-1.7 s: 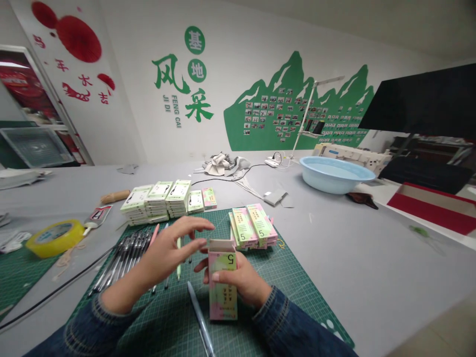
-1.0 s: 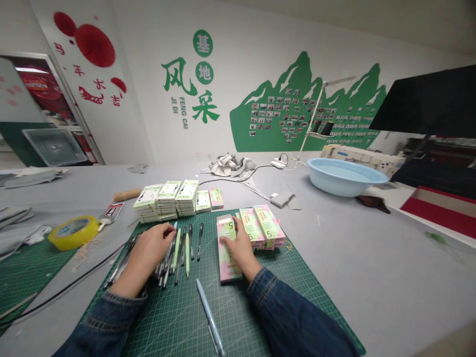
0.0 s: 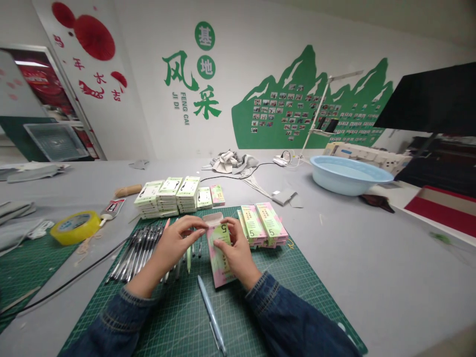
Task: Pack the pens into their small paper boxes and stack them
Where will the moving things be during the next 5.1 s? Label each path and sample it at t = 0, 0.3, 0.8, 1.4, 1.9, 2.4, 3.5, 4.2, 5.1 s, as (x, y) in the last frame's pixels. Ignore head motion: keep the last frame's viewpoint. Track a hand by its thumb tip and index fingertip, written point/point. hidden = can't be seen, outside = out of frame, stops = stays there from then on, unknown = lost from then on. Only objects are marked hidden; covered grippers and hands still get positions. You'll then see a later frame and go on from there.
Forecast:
pink and green pen box: (221, 254) (219, 254) (217, 255) (216, 263) (216, 250) (220, 246) (241, 223) (256, 222) (254, 222)
left hand: (204, 230)/(207, 228) (206, 225)/(206, 221) (212, 228)/(211, 226) (215, 231)/(216, 232) (216, 228)/(214, 233) (213, 232)/(220, 225) (236, 200)/(231, 201) (251, 202)/(248, 200) (227, 199)/(228, 196)
right hand: (216, 243)/(221, 224) (215, 244)/(222, 224) (212, 249)/(220, 222) (206, 255)/(216, 224) (212, 258)/(222, 222) (217, 254)/(231, 217) (246, 232)/(261, 212) (265, 236)/(263, 224) (261, 238)/(258, 225)

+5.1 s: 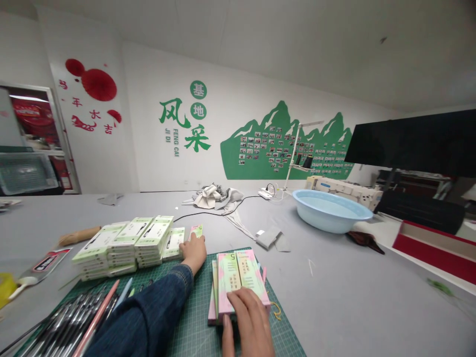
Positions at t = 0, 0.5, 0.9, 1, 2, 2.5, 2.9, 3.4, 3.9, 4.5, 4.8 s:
pink and green pen box: (196, 233) (181, 333) outside outside outside stops
light green pen: outside outside outside outside (114, 343) (128, 347) (136, 344) (137, 340) outside outside outside
bunch of pastel pens: (109, 307) (109, 307) (109, 307) (109, 307) (109, 307) (109, 330) (114, 327) (112, 330) (117, 330) outside outside
left hand: (202, 244)/(205, 241) outside/(191, 293) (105, 332)/(112, 329) (92, 322)/(93, 323) (93, 336)/(117, 317) (100, 336)/(114, 332) (109, 338)/(111, 341) (118, 341)/(114, 347) (117, 340)/(126, 341) outside outside
right hand: (231, 315)/(227, 295) (203, 329)/(224, 285) outside/(189, 305) outside/(186, 309) outside/(124, 352) outside/(140, 348) outside/(148, 353) (154, 346)/(148, 356) outside outside outside

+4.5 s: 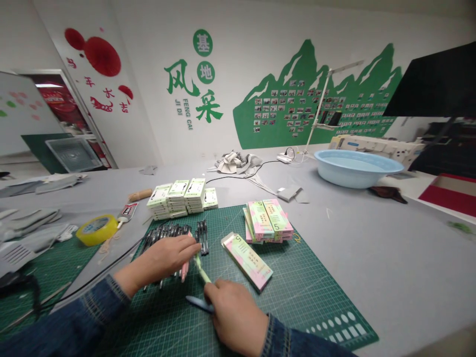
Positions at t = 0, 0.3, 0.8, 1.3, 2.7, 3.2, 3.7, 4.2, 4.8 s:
pink and green pen box: (247, 261) (247, 261) (247, 261) (247, 261) (247, 261) (242, 252) (229, 264) (218, 258) (222, 259)
light blue pen: (205, 306) (211, 278) (220, 258) (227, 244) (215, 251) (209, 249) (207, 227) (201, 219) (206, 220)
light green pen: (204, 275) (212, 260) (227, 258) (225, 238) (211, 251) (203, 250) (202, 229) (196, 222) (202, 223)
bunch of pastel pens: (186, 264) (194, 257) (215, 260) (216, 251) (208, 253) (199, 252) (196, 232) (190, 225) (195, 227)
left hand: (190, 254)/(200, 252) (194, 259)/(204, 254) (209, 266)/(215, 265) (218, 250)/(221, 251) (220, 260)/(215, 258) (213, 248)/(209, 248) (210, 222)/(208, 227) (202, 215)/(200, 221) (211, 221)/(209, 219)
right hand: (218, 312)/(209, 303) (225, 282)/(210, 276) (223, 271)/(220, 264) (221, 257)/(227, 241) (213, 257)/(207, 245) (230, 265)/(235, 243) (233, 272)/(223, 241) (229, 274)/(219, 234) (228, 271)/(224, 232)

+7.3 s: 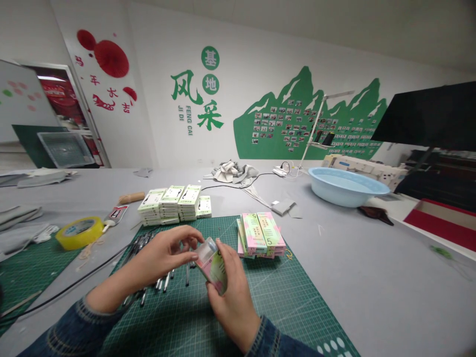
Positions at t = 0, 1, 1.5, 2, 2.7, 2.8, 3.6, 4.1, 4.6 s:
pink and green pen box: (213, 267) (218, 269) (218, 267) (216, 267) (216, 268) (215, 269) (239, 234) (264, 230) (268, 231)
left hand: (200, 251)/(202, 246) (209, 265)/(220, 241) (206, 263)/(213, 246) (202, 263)/(206, 258) (211, 253)/(213, 246) (212, 252)/(213, 251) (213, 228)/(211, 219) (195, 225)/(197, 221) (196, 208)/(199, 196)
right hand: (219, 284)/(219, 242) (218, 282)/(220, 242) (220, 282)/(220, 242) (217, 285)/(220, 245) (217, 286)/(223, 245) (216, 287)/(222, 245) (245, 255)/(246, 231) (261, 231)/(270, 225) (233, 254)/(224, 241)

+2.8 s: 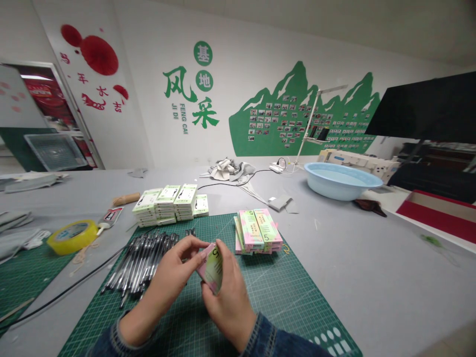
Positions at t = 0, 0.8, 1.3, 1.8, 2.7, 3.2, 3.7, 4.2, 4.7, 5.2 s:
pink and green pen box: (212, 268) (235, 232) (261, 227) (265, 227) stops
white and green pen box: (186, 194) (186, 194) (186, 194) (186, 192) (220, 263) (223, 267) (226, 267) (225, 257) (211, 259) (214, 267)
bunch of black pens: hidden hidden (188, 247) (188, 247) (188, 247) (190, 239) (192, 237) (183, 243) (160, 210) (191, 217)
left hand: (208, 251)/(210, 250) (208, 227)/(207, 218) (191, 225)/(193, 220) (192, 208)/(195, 196) (199, 281)/(203, 262) (194, 242)/(185, 242) (191, 248)/(190, 247) (193, 231)/(193, 237) (182, 203)/(179, 202) (204, 220)/(203, 217)
right hand: (214, 285)/(218, 244) (242, 253)/(242, 229) (258, 228)/(267, 221) (230, 252)/(220, 239) (222, 244)/(220, 244) (213, 259)/(219, 247) (214, 258)/(221, 243) (210, 263)/(225, 229) (205, 272)/(208, 234) (209, 270)/(208, 236)

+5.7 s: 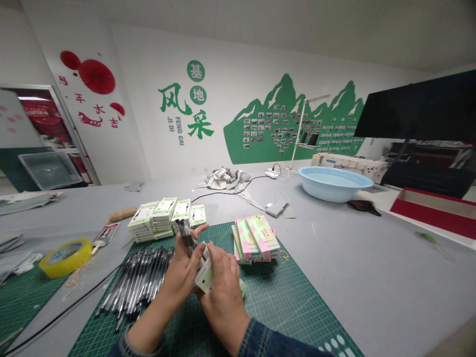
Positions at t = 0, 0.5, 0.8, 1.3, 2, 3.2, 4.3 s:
white and green pen box: (210, 272) (211, 271) (210, 268) (209, 264) (208, 268) (208, 273) (224, 247)
bunch of black pens: (188, 241) (189, 239) (191, 251) hidden hidden hidden hidden
left hand: (202, 242)/(200, 232) (208, 247)/(207, 238) (211, 249)/(207, 233) (201, 254)/(202, 243) (205, 257)/(207, 246) (209, 266)/(212, 249) (191, 222)/(190, 209)
right hand: (207, 283)/(208, 245) (208, 282)/(210, 242) (205, 279)/(212, 240) (199, 286)/(216, 241) (199, 284)/(217, 245) (207, 283)/(212, 247) (202, 304)/(207, 263)

